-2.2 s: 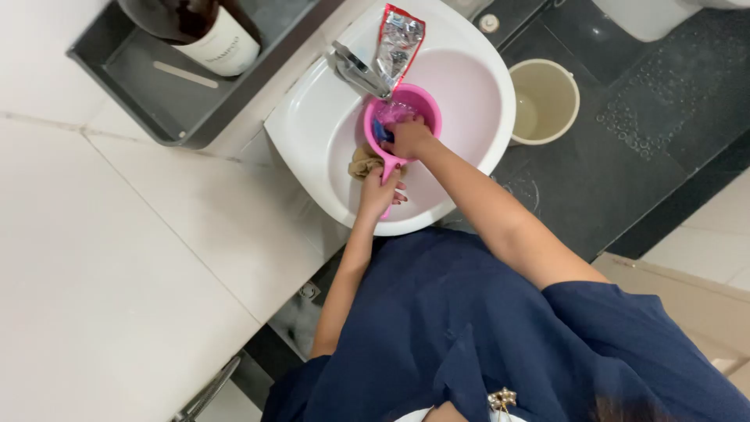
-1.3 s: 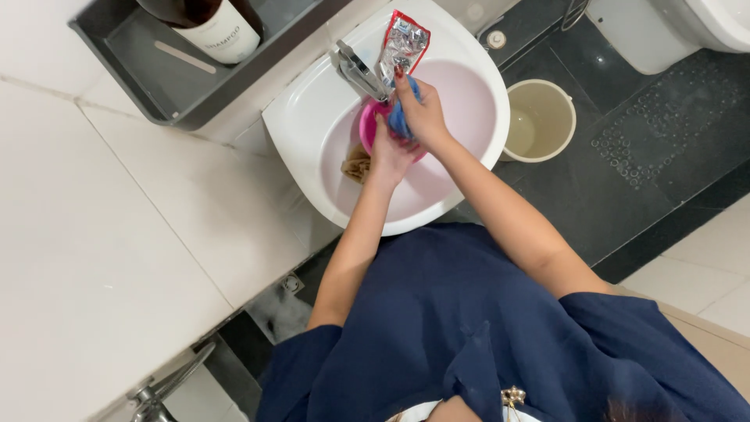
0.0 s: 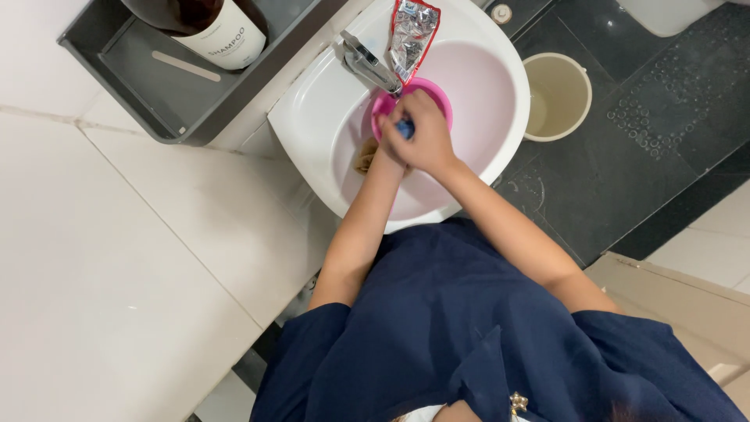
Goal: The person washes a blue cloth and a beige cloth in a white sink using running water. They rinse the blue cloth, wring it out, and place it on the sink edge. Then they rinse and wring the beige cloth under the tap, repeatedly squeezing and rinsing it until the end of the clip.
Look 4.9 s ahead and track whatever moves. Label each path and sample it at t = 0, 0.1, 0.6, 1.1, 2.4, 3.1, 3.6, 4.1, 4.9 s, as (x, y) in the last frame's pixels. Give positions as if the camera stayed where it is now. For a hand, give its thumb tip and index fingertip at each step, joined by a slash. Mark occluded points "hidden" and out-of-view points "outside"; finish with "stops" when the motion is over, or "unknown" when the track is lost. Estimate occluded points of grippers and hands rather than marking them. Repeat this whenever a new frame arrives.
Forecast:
blue cloth: (404, 128) (409, 123) (427, 97) (377, 23) (407, 135) (425, 125) (425, 135) (424, 132) (399, 106)
silver and red foil packet: (411, 35) (411, 35) (411, 35) (411, 35) (411, 35) (411, 35) (446, 36) (418, 4) (430, 21)
left hand: (403, 106)/(412, 106) (406, 99)/(412, 105) (399, 110)/(404, 107) (408, 114)/(409, 106) (409, 104)/(429, 97) (397, 102)/(400, 118) (420, 122)/(419, 127) (412, 113)/(402, 123) (363, 91)/(362, 73)
right hand: (385, 117)/(401, 117) (390, 117)/(406, 118) (433, 51)/(436, 72) (381, 7)/outside (386, 147)/(395, 133) (451, 61)/(464, 54) (444, 26)/(444, 28) (430, 13)/outside (452, 120)/(451, 111)

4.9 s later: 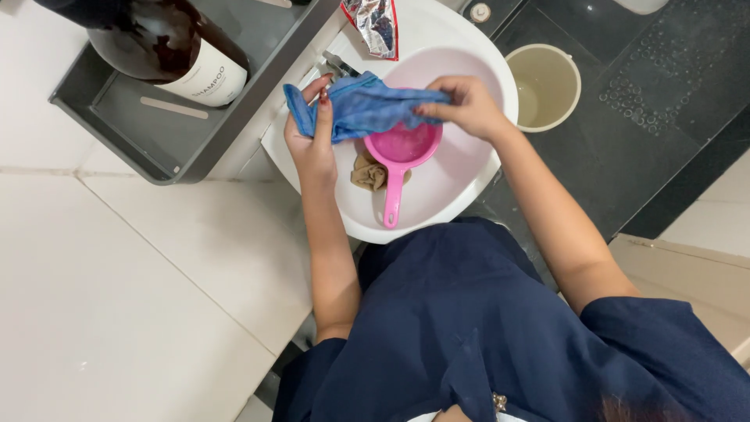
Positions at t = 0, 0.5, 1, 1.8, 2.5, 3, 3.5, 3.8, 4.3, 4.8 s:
blue cloth: (366, 108) (398, 118) (411, 127) (397, 126) (396, 123) (401, 129) (393, 128) (409, 134) (399, 166) (421, 150)
pink water dipper: (403, 136) (403, 136) (403, 136) (403, 136) (403, 136) (403, 136) (403, 136) (403, 136) (420, 128) (454, 91)
left hand: (325, 98)/(323, 81) (393, 128)/(395, 118) (399, 105)/(413, 113) (390, 108)/(400, 105) (391, 106)/(401, 112) (391, 102)/(397, 103) (392, 109)/(406, 105) (398, 110)/(410, 110) (402, 137)/(404, 152) (436, 168)/(425, 168)
right hand: (420, 114)/(419, 105) (398, 141)/(398, 134) (392, 132)/(413, 136) (401, 127)/(408, 116) (397, 99)/(402, 112) (401, 131)/(402, 127) (375, 121)/(396, 128) (403, 95)/(410, 111) (442, 124)/(435, 111) (479, 94)/(457, 51)

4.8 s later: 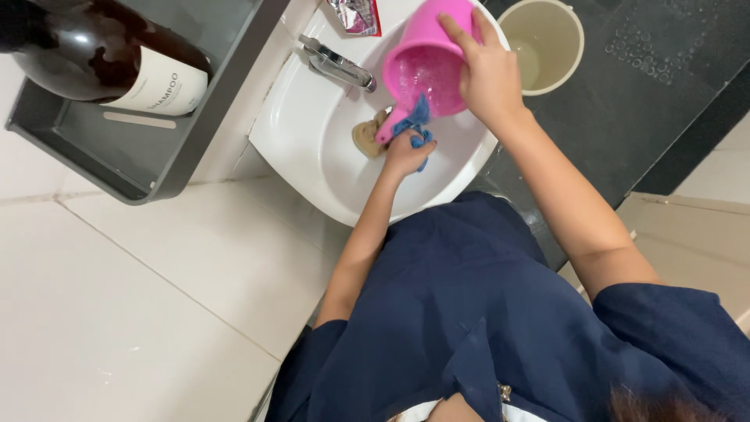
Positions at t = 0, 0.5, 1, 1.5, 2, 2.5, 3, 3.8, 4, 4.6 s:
blue cloth: (417, 127) (422, 135) (418, 136) (405, 115) (420, 96) (422, 101) (418, 70) (414, 113) (416, 106) (404, 104)
pink water dipper: (430, 64) (434, 45) (431, 39) (580, 54) (569, 123) (537, 54) stops
left hand: (434, 144)/(424, 145) (424, 113)/(410, 103) (425, 111)/(416, 92) (412, 141)/(394, 116) (424, 116)/(405, 86) (403, 107)/(399, 86) (430, 71)/(422, 40) (410, 151)/(400, 113) (406, 139)/(401, 111) (384, 91)/(387, 82)
right hand: (470, 62)/(441, 17) (480, 50)/(459, 4) (478, 54)/(447, 18) (592, 79)/(632, 50) (571, 132)/(571, 131) (569, 87)/(573, 92) (426, 113)/(430, 65) (346, 57)/(332, 43) unknown

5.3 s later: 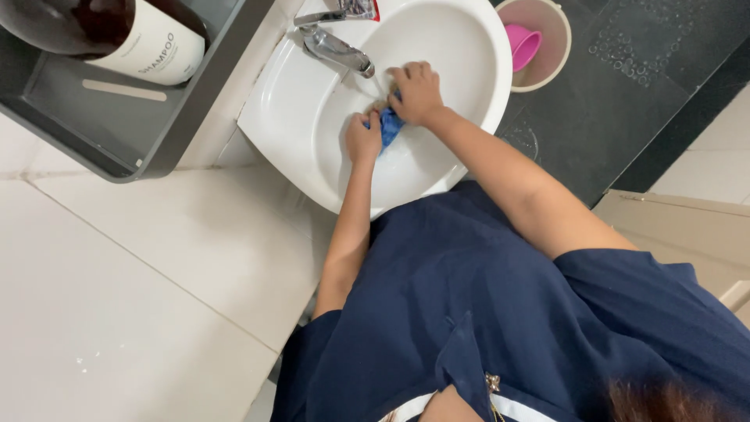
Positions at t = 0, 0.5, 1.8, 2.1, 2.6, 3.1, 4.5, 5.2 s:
blue cloth: (386, 124) (402, 164) (396, 97) (394, 102) (402, 108) (387, 91) (378, 97) (381, 114)
beige cloth: (395, 98) (406, 140) hidden hidden (410, 87) stops
left hand: (377, 112)/(373, 114) (392, 146)/(387, 141) (369, 73)/(380, 69) (380, 71)/(387, 66) (383, 84)/(401, 91) (353, 79)/(367, 66) (350, 96)/(360, 88) (362, 86)/(377, 88)
right hand: (390, 101)/(392, 80) (396, 141)/(398, 120) (395, 62)/(389, 72) (390, 54)/(393, 74) (409, 43)/(413, 56) (397, 70)/(396, 82) (399, 102)/(398, 90) (378, 91)/(389, 92)

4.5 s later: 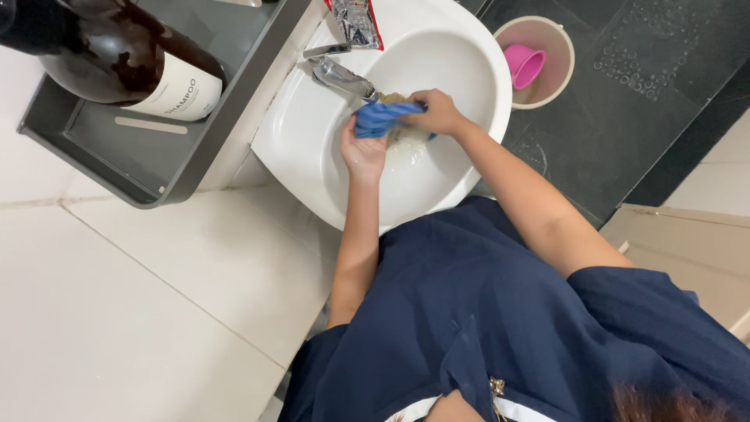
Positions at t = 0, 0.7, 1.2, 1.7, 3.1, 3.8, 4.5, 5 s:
blue cloth: (384, 116) (388, 132) (398, 112) (384, 134) (387, 114) (397, 117) (344, 117) (293, 110)
beige cloth: (401, 122) (401, 122) (401, 122) (401, 122) (401, 122) (401, 122) (391, 114) (382, 101)
left hand: (358, 116)/(367, 108) (368, 106)/(383, 107) (378, 117)/(367, 111) (373, 107)/(383, 110) (398, 127)/(397, 106) (418, 119)/(410, 116) (356, 143)/(344, 125) (345, 120)/(333, 114)
right hand: (404, 120)/(404, 109) (384, 110)/(394, 111) (409, 96)/(418, 85) (358, 146)/(370, 141) (375, 77)/(365, 95) (371, 70)/(379, 97) (420, 83)/(417, 85) (394, 94)/(394, 96)

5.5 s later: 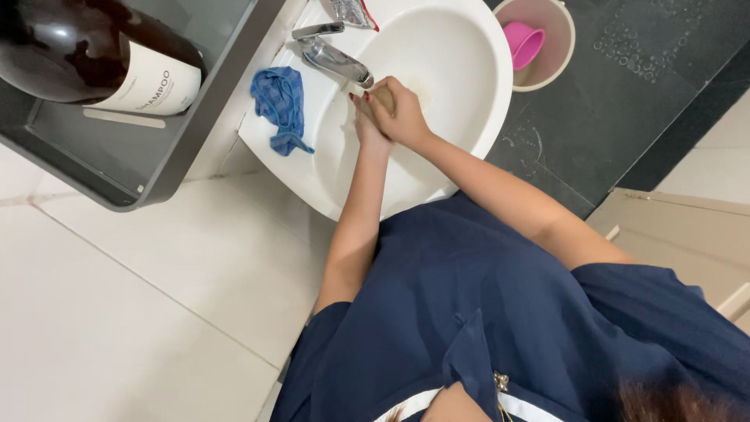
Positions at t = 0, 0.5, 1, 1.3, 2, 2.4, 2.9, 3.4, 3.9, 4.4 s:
beige cloth: (380, 103) (385, 112) (372, 91) (374, 95) (380, 98) (380, 94) (378, 122) (387, 106) (417, 115) (435, 152)
silver and red foil packet: (354, 13) (354, 13) (354, 13) (354, 13) (354, 13) (354, 13) (354, 13) (354, 13) (354, 13) (376, 4)
left hand: (355, 93)/(378, 82) (356, 104)/(374, 101) (347, 78)/(366, 74) (348, 74)/(373, 74) (348, 84)/(358, 78) (365, 92)/(376, 84) (400, 112)/(408, 111) (407, 106)/(397, 102) (435, 128)/(424, 111) (441, 169)/(433, 147)
right hand: (371, 101)/(372, 92) (392, 69)/(390, 81) (366, 54)/(357, 61) (372, 57)/(360, 73) (386, 76)/(376, 87) (376, 68)/(373, 70) (363, 99)/(358, 89) (375, 68)/(375, 69) (377, 32)/(390, 7) (371, 19)/(370, 7)

